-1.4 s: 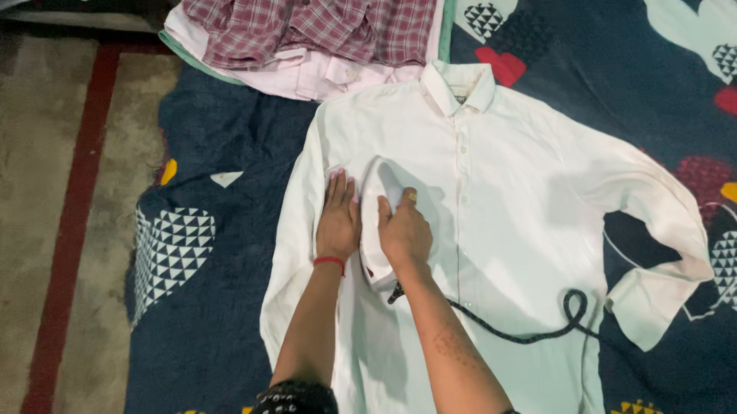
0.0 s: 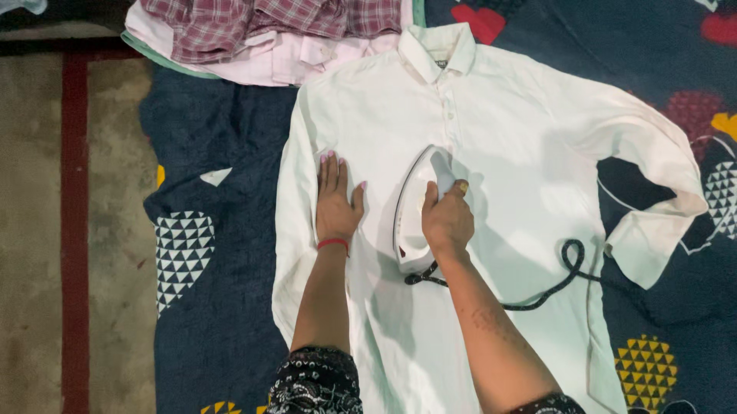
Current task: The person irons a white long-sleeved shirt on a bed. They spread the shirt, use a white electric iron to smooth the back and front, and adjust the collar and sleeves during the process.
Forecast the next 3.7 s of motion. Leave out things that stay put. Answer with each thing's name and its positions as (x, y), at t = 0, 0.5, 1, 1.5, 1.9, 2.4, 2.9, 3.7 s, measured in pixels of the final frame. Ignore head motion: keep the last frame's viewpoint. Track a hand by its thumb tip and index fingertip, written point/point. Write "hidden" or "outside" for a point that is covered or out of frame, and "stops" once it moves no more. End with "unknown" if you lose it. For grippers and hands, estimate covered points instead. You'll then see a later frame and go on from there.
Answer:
white electric iron: (421, 209) (433, 221) (424, 232) (402, 245) (390, 253) (393, 269) (402, 283) (395, 308)
white long-sleeved shirt: (479, 213) (479, 213) (501, 216) (505, 221) (490, 240) (490, 269) (496, 283) (511, 360)
left hand: (361, 185)/(343, 161) (361, 187)/(344, 162) (358, 203)/(340, 212) (352, 213)/(341, 228) (351, 243)/(345, 248) (355, 258)/(350, 258) (361, 277)/(359, 276) (365, 316)/(355, 316)
right hand: (432, 187)/(464, 188) (441, 198)/(466, 200) (420, 216)/(440, 205) (393, 230)/(411, 213) (381, 233)/(399, 218) (383, 250)/(401, 231) (396, 264)/(413, 241) (386, 287)/(405, 264)

